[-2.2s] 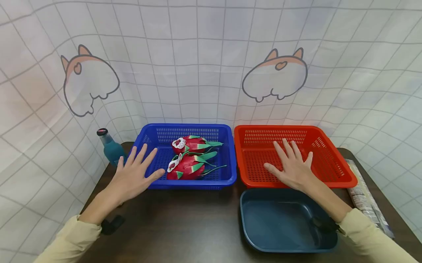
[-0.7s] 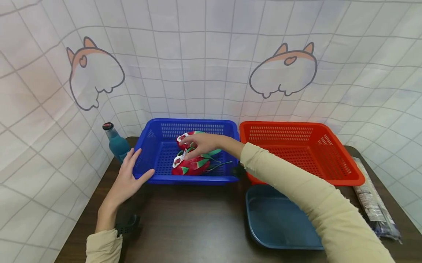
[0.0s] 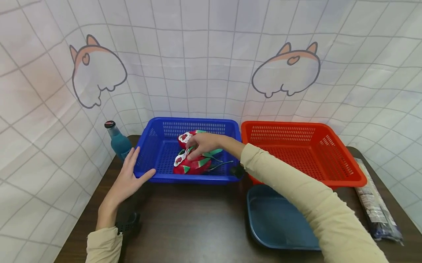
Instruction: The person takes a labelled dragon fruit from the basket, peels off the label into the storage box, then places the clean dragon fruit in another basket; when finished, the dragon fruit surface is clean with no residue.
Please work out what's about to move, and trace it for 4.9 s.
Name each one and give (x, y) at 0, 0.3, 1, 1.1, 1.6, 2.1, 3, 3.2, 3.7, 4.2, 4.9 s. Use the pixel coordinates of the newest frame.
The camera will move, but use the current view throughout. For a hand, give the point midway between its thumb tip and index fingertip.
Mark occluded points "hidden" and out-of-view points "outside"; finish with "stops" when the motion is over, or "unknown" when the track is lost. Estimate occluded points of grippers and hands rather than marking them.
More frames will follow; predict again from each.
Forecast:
red dragon fruit: (193, 164) (193, 164) (192, 164) (192, 164) (190, 164) (183, 163) (173, 163) (172, 174) (182, 210) (187, 226) (190, 223)
white fruit label sticker: (181, 158) (181, 158) (181, 158) (181, 158) (180, 159) (176, 158) (168, 153) (168, 163) (176, 204) (180, 222) (184, 217)
right hand: (188, 152) (187, 151) (188, 149) (188, 149) (188, 150) (186, 150) (184, 147) (186, 156) (192, 194) (192, 213) (195, 210)

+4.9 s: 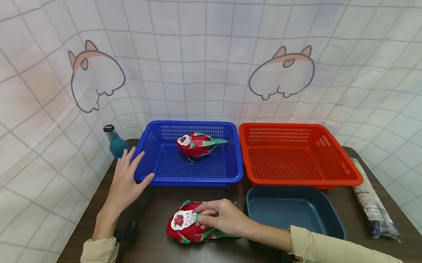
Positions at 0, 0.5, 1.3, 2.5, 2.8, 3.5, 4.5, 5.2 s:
left hand: (152, 163) (187, 207) (190, 217) stops
right hand: (195, 212) (197, 212) (191, 211) (189, 208) stops

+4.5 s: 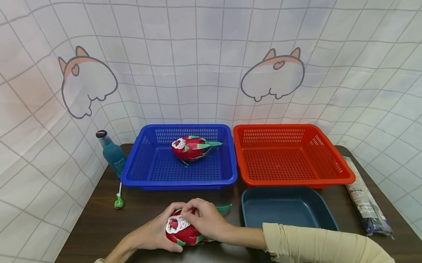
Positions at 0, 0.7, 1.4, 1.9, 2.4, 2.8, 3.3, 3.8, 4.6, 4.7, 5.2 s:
white fruit label sticker: (177, 224) (177, 225) (186, 216) (244, 209) (265, 222) stops
right hand: (184, 212) (181, 213) (193, 205) (245, 203) (263, 215) (263, 215) (263, 215) (263, 214) (300, 183) (314, 173) (332, 166)

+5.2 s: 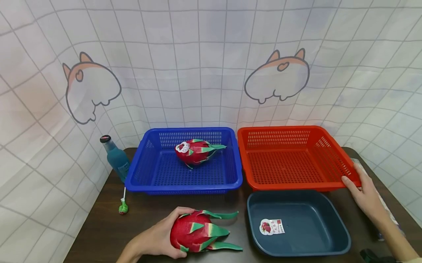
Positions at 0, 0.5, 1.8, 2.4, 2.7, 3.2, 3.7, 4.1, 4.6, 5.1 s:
red dragon fruit: (193, 232) (192, 231) (195, 218) (219, 203) (237, 191) (269, 150) (286, 142) (299, 140) (298, 149) (297, 153)
left hand: (191, 225) (191, 225) (190, 215) (213, 202) (227, 189) (252, 149) (272, 141) (284, 141) (284, 149) (284, 151)

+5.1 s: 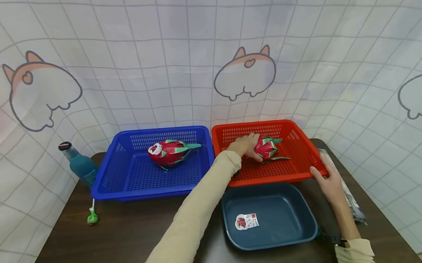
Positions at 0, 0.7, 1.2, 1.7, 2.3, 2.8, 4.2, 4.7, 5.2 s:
left hand: (258, 147) (267, 137) (272, 147) (262, 187) (235, 178) (192, 177) (115, 174) (113, 173) unknown
right hand: (312, 159) (311, 159) (312, 159) (311, 159) (320, 154) (290, 159) (233, 163) (197, 159) (180, 136)

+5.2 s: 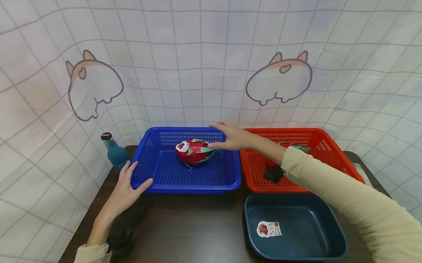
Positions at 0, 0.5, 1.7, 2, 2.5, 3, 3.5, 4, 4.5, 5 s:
red dragon fruit: (194, 152) (194, 152) (193, 152) (194, 153) (193, 156) (194, 156) (192, 156) (178, 149) (187, 200) (200, 240)
right hand: (209, 136) (197, 132) (187, 145) (187, 146) (187, 151) (187, 151) (184, 151) (174, 145) (183, 196) (194, 232)

